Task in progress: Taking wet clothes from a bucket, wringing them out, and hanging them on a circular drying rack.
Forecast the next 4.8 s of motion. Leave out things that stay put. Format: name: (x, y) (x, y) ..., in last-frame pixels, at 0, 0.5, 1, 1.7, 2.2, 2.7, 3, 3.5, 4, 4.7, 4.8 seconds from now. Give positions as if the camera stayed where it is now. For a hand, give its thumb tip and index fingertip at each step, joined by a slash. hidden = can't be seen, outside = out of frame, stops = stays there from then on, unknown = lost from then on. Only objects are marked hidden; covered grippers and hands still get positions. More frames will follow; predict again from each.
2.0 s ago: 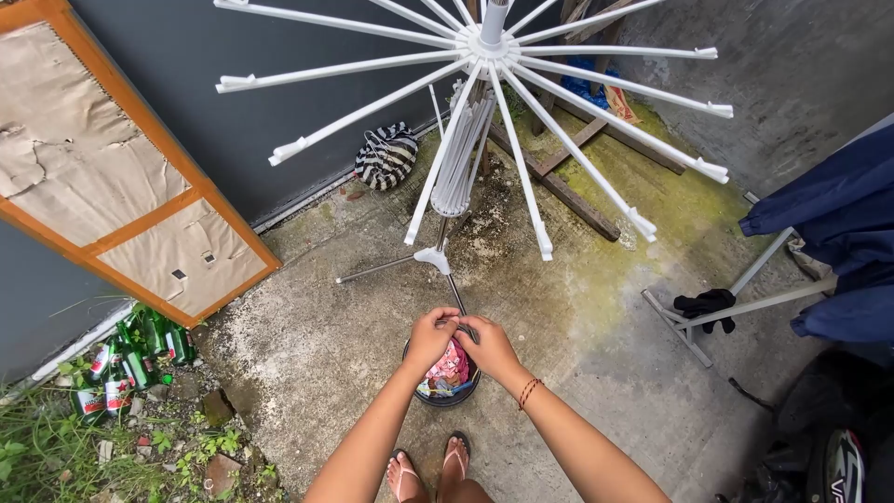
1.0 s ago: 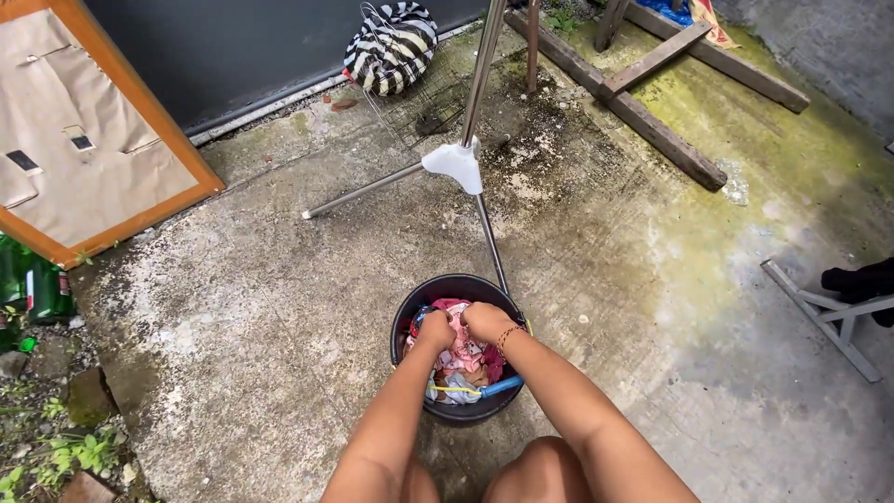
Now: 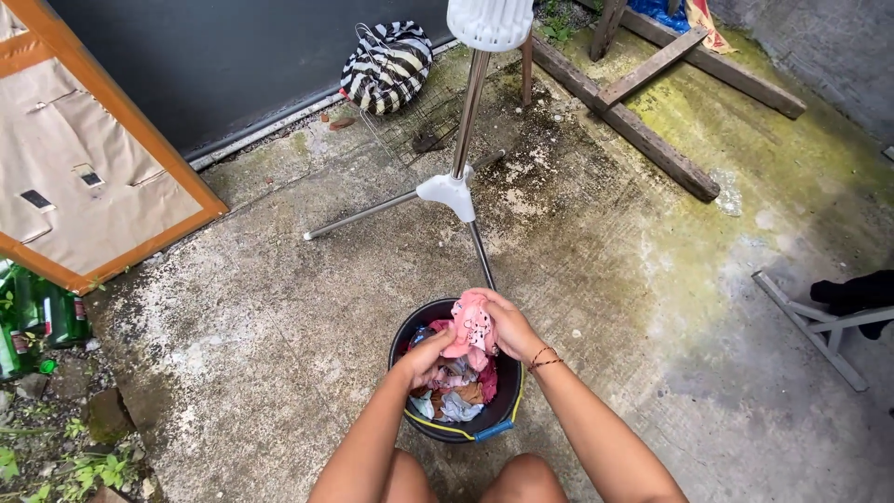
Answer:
pink printed underwear: (472, 330) (542, 372) hidden hidden hidden hidden hidden hidden hidden hidden hidden
left hand: (457, 321)/(458, 327) (485, 301)/(491, 319) (549, 270)/(547, 294) (672, 217)/(642, 248) (687, 179)/(647, 213) (733, 138)/(673, 178) (763, 112)/(687, 153) (782, 50)/(684, 106) (732, 40)/(673, 45) unknown
right hand: (481, 308)/(467, 292) (495, 307)/(508, 279) (530, 277)/(518, 254) (592, 212)/(562, 256) (597, 230)/(592, 256) (614, 217)/(608, 248) (632, 201)/(618, 239) (795, 3)/(732, 91) (782, 29)/(775, 16) unknown

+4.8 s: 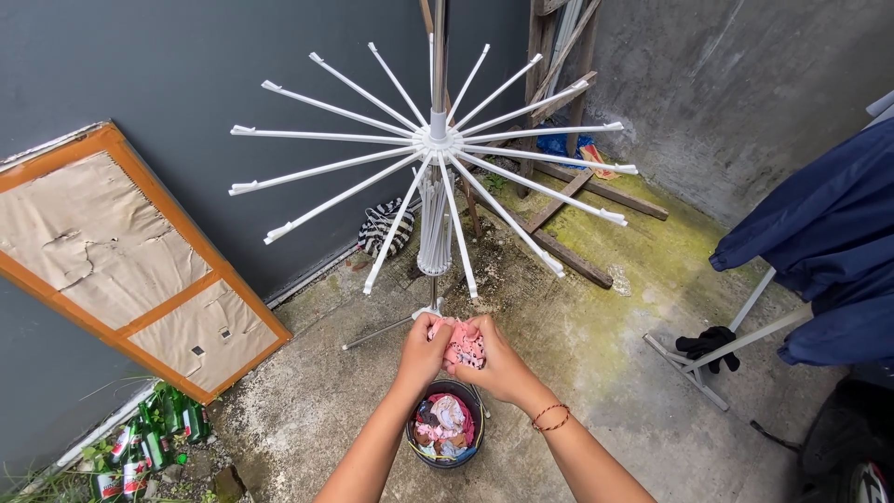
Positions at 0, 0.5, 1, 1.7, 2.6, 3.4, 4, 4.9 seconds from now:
pink printed underwear: (462, 344) (455, 350) (452, 349) (473, 314) (466, 281) (458, 282) (451, 279) (440, 288)
left hand: (450, 322)/(447, 329) (446, 340)/(450, 336) (427, 337)/(424, 330) (467, 327)/(466, 329) (448, 280)/(436, 256) (450, 297)/(446, 305) (438, 295)/(442, 296) (417, 292)/(416, 300)
right hand: (456, 374)/(471, 341) (479, 342)/(469, 339) (497, 344)/(484, 349) (481, 311)/(486, 311) (445, 234)/(452, 239) (464, 245)/(469, 255) (461, 296)/(450, 292) (439, 251)/(440, 244)

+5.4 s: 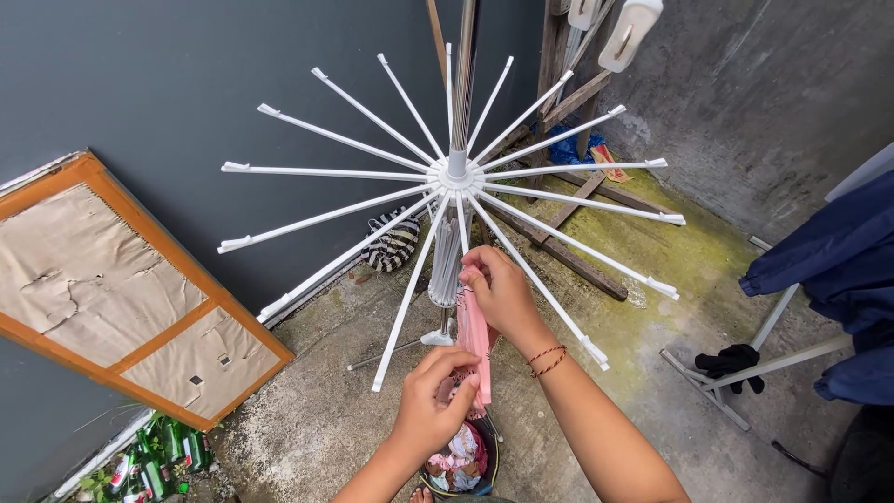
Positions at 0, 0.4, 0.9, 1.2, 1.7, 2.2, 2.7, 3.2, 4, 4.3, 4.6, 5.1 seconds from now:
pink printed underwear: (474, 342) (465, 342) (477, 324) (478, 322) (472, 328) (485, 340) (477, 338) (478, 333) (470, 306) (462, 311) (471, 308) (469, 314)
left hand: (475, 376)/(479, 362) (476, 402)/(473, 398) (512, 380)/(501, 383) (519, 396)/(506, 393) (503, 399)/(489, 379) (493, 392)/(488, 395) (493, 396)/(491, 398) (476, 385)/(481, 379) (470, 361)/(477, 349) (470, 370)/(473, 367) (469, 386)/(475, 381) (494, 418)/(477, 393)
right hand: (468, 271)/(464, 266) (465, 272)/(467, 268) (466, 261)/(471, 259) (459, 264)/(465, 258) (484, 355)/(491, 346) (502, 347)/(499, 350) (502, 409)/(513, 411) (491, 408)/(497, 389) (470, 258)/(471, 270) (492, 349)/(486, 345) (486, 384)/(486, 368) (491, 393)/(494, 394)

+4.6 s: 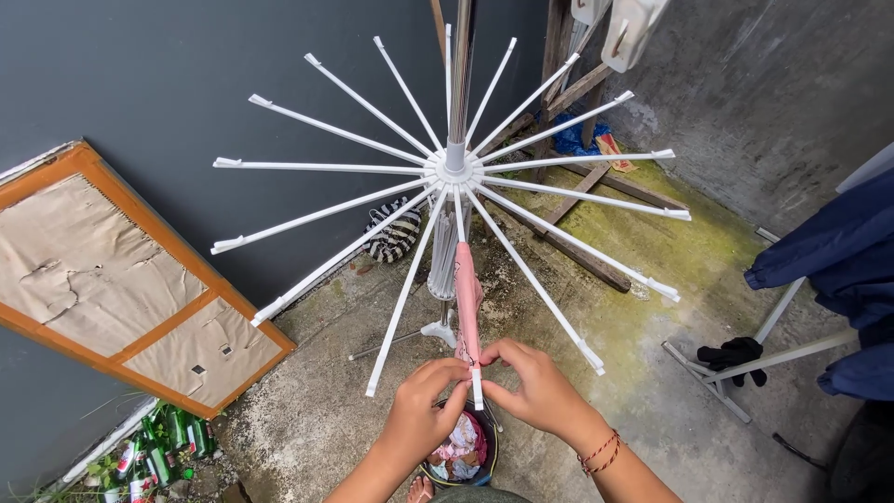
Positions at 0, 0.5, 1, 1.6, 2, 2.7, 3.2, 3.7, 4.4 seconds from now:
pink printed underwear: (467, 305) (464, 311) (469, 319) (464, 326) stops
lavender striped underwear: (461, 435) (461, 435) (461, 435) (461, 435) (461, 435) (449, 418) (449, 427) (447, 427) (451, 420)
left hand: (464, 384)/(470, 379) (488, 417)/(472, 392) (488, 409)/(477, 401) (465, 433)/(464, 422) (449, 456)/(448, 450) (459, 432)/(458, 431) (442, 404)/(452, 416) (446, 402)/(451, 408) (446, 410)/(454, 407)
right hand: (481, 383)/(482, 366) (486, 391)/(489, 392) (490, 404)/(493, 404) (477, 437)/(476, 418) (474, 438)/(472, 432) (460, 419)/(468, 406) (461, 407)/(462, 409) (457, 415)/(457, 419) (452, 411)/(452, 418)

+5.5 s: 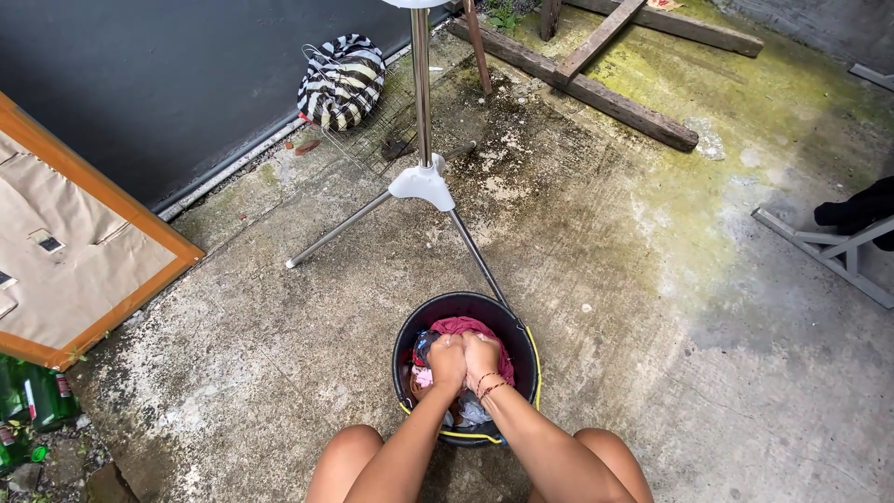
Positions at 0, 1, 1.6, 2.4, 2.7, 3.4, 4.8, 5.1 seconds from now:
left hand: (456, 334)/(462, 343) (499, 307)/(464, 270) (496, 209)/(490, 241) unknown
right hand: (457, 328)/(457, 349) (492, 277)/(500, 271) (571, 124)/(614, 152) unknown

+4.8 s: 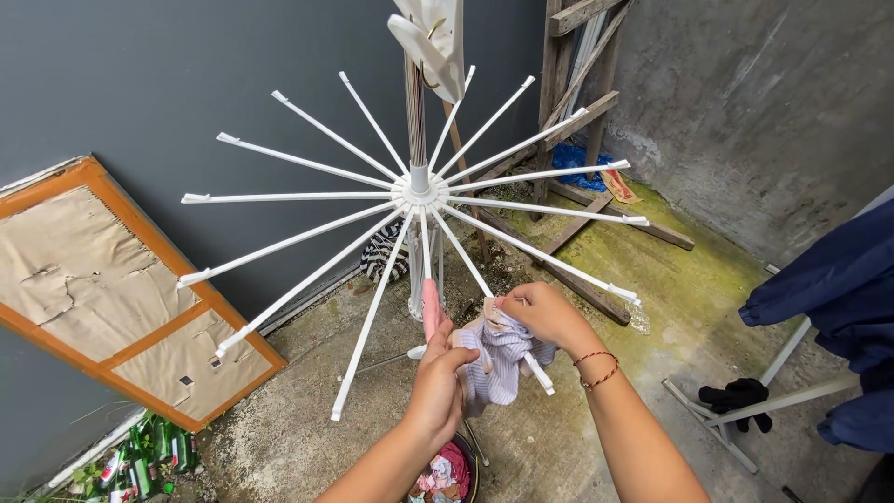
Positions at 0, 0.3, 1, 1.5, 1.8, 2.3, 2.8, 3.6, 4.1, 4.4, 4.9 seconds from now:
lavender striped underwear: (496, 355) (452, 359) (378, 355) (383, 319) (373, 277) (394, 300) (402, 313) (380, 330) (377, 337) (390, 341) (391, 334)
left hand: (474, 353)/(450, 321) (428, 350)/(399, 314) (353, 335)/(345, 297) (351, 370)/(357, 304) (345, 272)/(354, 264) (366, 323)/(369, 309) (374, 351)/(373, 313) (370, 398)/(371, 395) (360, 427)/(364, 408) (383, 425)/(388, 396) (378, 425)/(384, 403)
right hand: (498, 301)/(520, 321) (451, 313)/(469, 333) (388, 341)/(405, 332) (429, 256)/(425, 262) (446, 200)/(439, 206) (434, 316)/(430, 317) (418, 356)/(425, 351) (384, 394)/(386, 398) (397, 357)/(396, 350) (413, 271)/(412, 261) (408, 255)/(420, 271)

